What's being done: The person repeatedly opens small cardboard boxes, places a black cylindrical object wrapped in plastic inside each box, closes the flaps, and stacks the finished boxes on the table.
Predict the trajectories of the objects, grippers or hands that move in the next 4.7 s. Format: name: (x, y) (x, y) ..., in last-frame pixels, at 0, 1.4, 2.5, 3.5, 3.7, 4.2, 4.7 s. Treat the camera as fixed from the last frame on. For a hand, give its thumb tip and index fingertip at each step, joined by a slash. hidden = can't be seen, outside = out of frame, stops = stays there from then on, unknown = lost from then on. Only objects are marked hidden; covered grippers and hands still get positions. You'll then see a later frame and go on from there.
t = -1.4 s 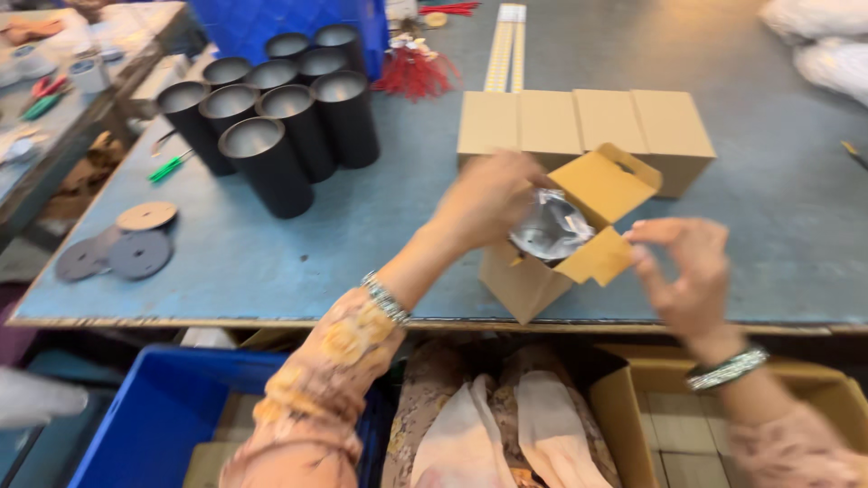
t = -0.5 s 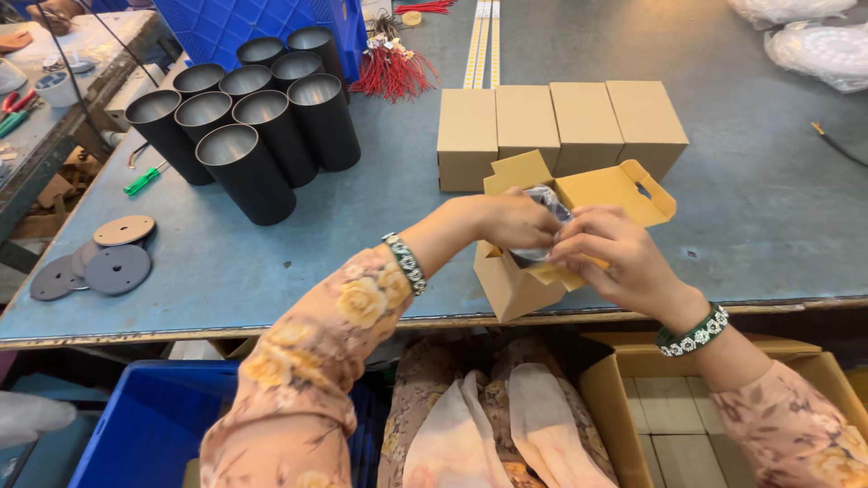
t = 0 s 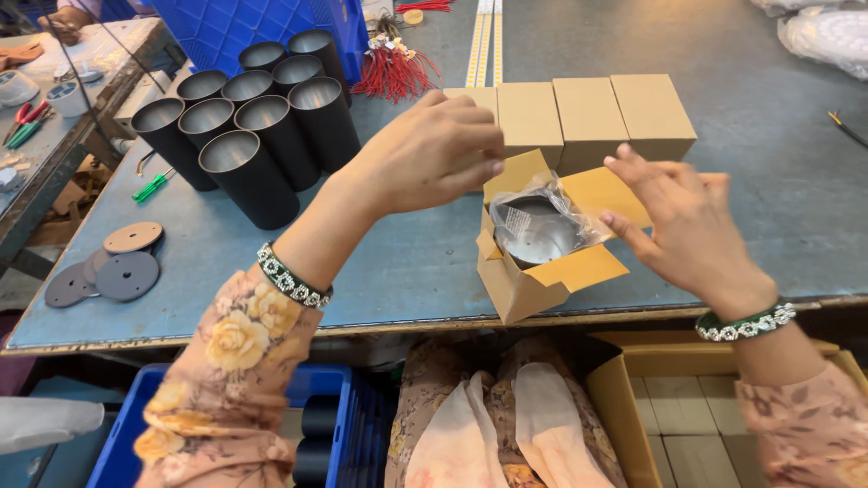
small brown cardboard box: (540, 258) (508, 275) (491, 268) (524, 253) (525, 247) (544, 249) (527, 255)
black metal cylinder: (538, 233) (475, 219) (176, 177) (189, 215) stops
clear plastic bag: (545, 217) (463, 211) (450, 204) (498, 214) (510, 211) stops
left hand: (494, 168)/(490, 163) (439, 247)/(445, 238) (127, 188)/(111, 184) (374, 232)/(366, 181) (479, 298)/(478, 194) (537, 302)/(529, 227) (538, 263)/(520, 189)
right hand: (607, 221)/(612, 165) (521, 277)/(529, 227) (541, 202)/(519, 184) (536, 253)/(541, 253) (584, 203)/(571, 176) (732, 235)/(686, 190) (644, 228)/(626, 172)

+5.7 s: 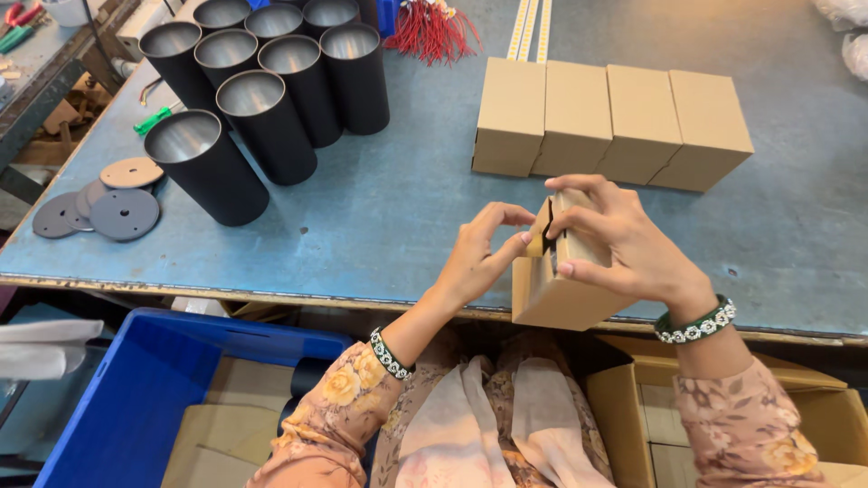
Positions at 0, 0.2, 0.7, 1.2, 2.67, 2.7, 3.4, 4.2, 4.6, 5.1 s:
small brown cardboard box: (570, 268) (564, 266) (571, 266) (574, 265) (805, 38) (797, 46) (760, 95) stops
left hand: (530, 235)/(531, 218) (527, 235)/(532, 224) (537, 235)/(537, 229) (540, 233)/(535, 223) (512, 264)/(507, 260) (511, 263)/(507, 260) (520, 264)/(514, 262) (518, 269)/(510, 267) stops
right hand: (557, 271)/(553, 241) (553, 275)/(541, 231) (550, 286)/(538, 199) (545, 290)/(538, 201) (722, 157)/(759, 103) (717, 156)/(748, 104) (725, 204)/(772, 178) (794, 462)/outside (789, 458)/outside (757, 449)/(840, 447)

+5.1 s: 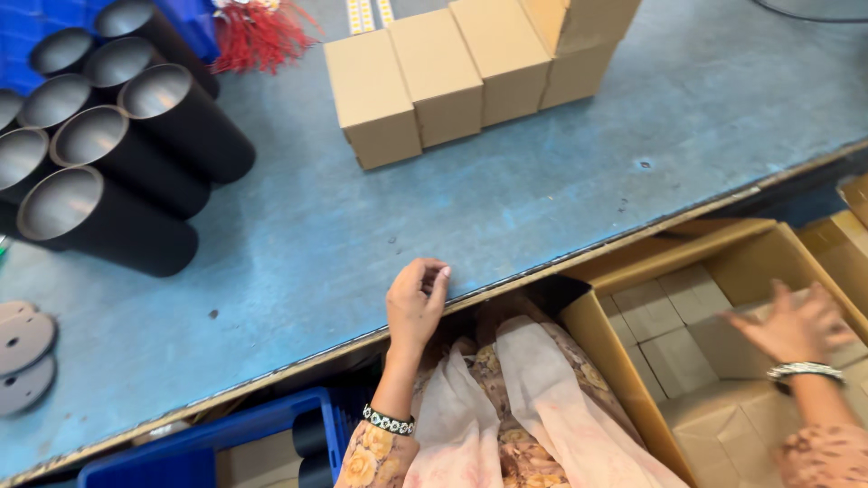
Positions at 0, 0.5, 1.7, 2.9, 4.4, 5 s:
small brown cardboard box: (759, 339) (744, 331) (484, 226) (502, 266) (496, 261) (511, 254)
left hand: (446, 268)/(440, 266) (448, 275)/(444, 274) (497, 274)/(434, 202) (505, 300)/(463, 236) (468, 267)/(448, 248) (470, 270)/(450, 251)
right hand: (722, 315)/(785, 280) (736, 325)/(758, 277) (556, 256)/(562, 212) (501, 318)/(456, 209) (512, 287)/(479, 240) (692, 148)/(622, 114)

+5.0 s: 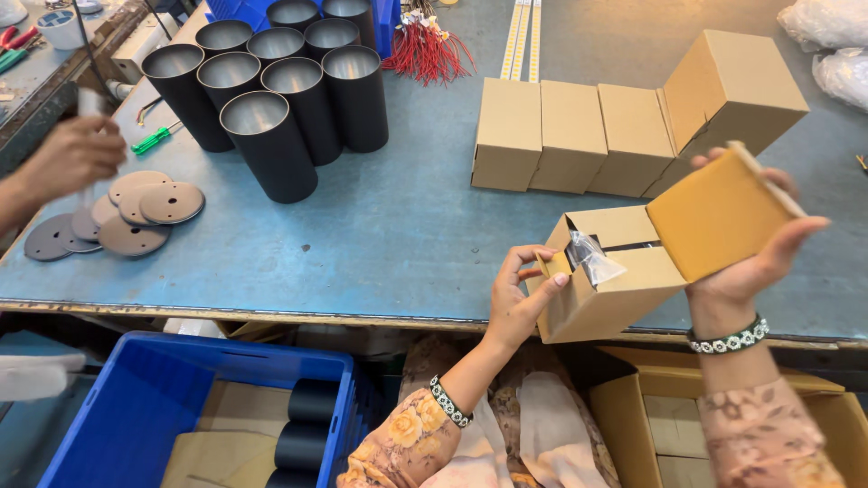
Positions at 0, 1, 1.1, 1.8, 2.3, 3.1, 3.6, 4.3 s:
small brown cardboard box: (608, 274) (606, 291) (605, 291) (595, 281) (597, 260) (593, 267) (589, 268) (601, 273)
clear plastic bag: (591, 258) (591, 258) (591, 258) (591, 258) (591, 258) (625, 229) (640, 245) (641, 234)
left hand: (563, 277)/(548, 258) (599, 239)/(618, 214) (595, 258)/(615, 215) (576, 192)/(576, 178) (549, 207)/(558, 198) (593, 226)/(597, 225) (603, 257)/(573, 250) (618, 203)/(607, 188)
right hand: (806, 230)/(749, 190) (618, 301)/(625, 255) (620, 303)/(625, 256) (628, 292)/(682, 283) (592, 306)/(639, 272) (616, 253)/(624, 243) (632, 291)/(643, 262) (642, 292)/(721, 193)

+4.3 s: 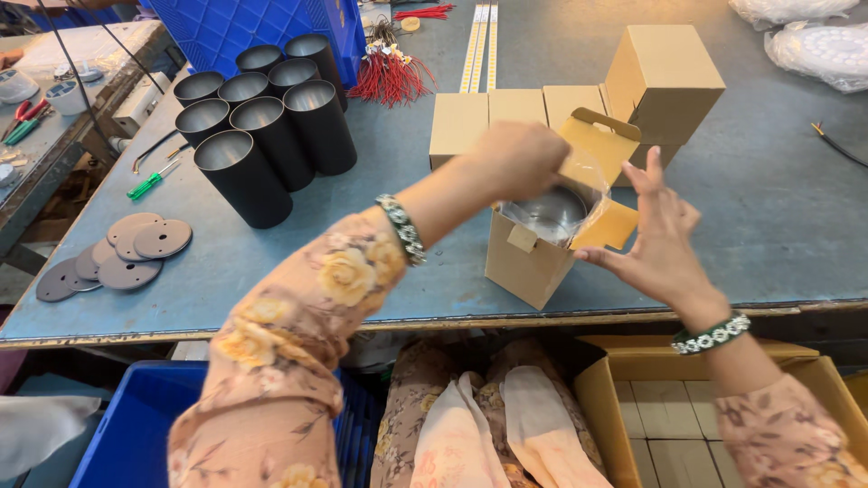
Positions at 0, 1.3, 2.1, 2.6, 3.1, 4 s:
small brown cardboard box: (540, 247) (520, 250) (514, 240) (512, 242) (511, 252) (525, 246)
black metal cylinder: (549, 217) (542, 182) (255, 187) (238, 216) stops
clear plastic bag: (559, 203) (553, 203) (505, 184) (505, 188) (554, 195) (536, 237)
left hand: (553, 182)/(544, 171) (536, 217)/(541, 209) (263, 195)/(250, 181) (375, 242)/(335, 150) (553, 182)/(558, 178) (478, 148)/(464, 121)
right hand: (577, 260)/(636, 162) (504, 218)/(600, 143) (501, 235)/(519, 215) (506, 237)/(526, 223) (526, 249)/(551, 227) (593, 225)/(586, 205)

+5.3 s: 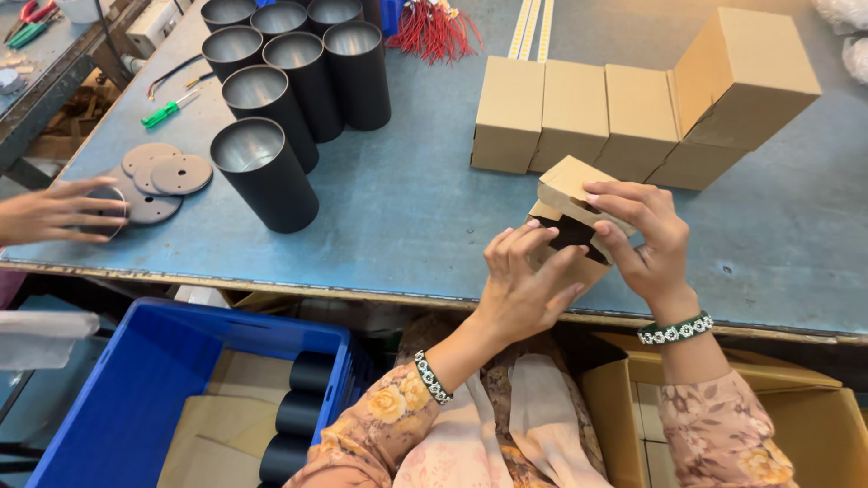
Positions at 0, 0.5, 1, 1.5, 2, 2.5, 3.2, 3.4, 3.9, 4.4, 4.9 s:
small brown cardboard box: (575, 233) (581, 224) (580, 227) (581, 226) (583, 229) (592, 230) (689, 91) (666, 65) (674, 72) stops
left hand: (581, 283)/(583, 247) (563, 298)/(567, 273) (562, 251)/(547, 241) (565, 242)/(533, 217) (568, 236)/(525, 202) (482, 227)/(475, 219) (491, 232)/(488, 227) (490, 231)/(488, 229) (492, 233)/(490, 231) (496, 232)/(494, 231) (502, 240)/(499, 240)
right hand: (596, 219)/(597, 199) (589, 230)/(578, 220) (587, 228)/(574, 232) (553, 260)/(570, 232) (564, 244)/(574, 229) (577, 241)/(583, 177) (666, 149)/(748, 104) (629, 136)/(690, 103) (631, 120)/(687, 95) (724, 306)/(772, 299) (753, 450)/(793, 467)

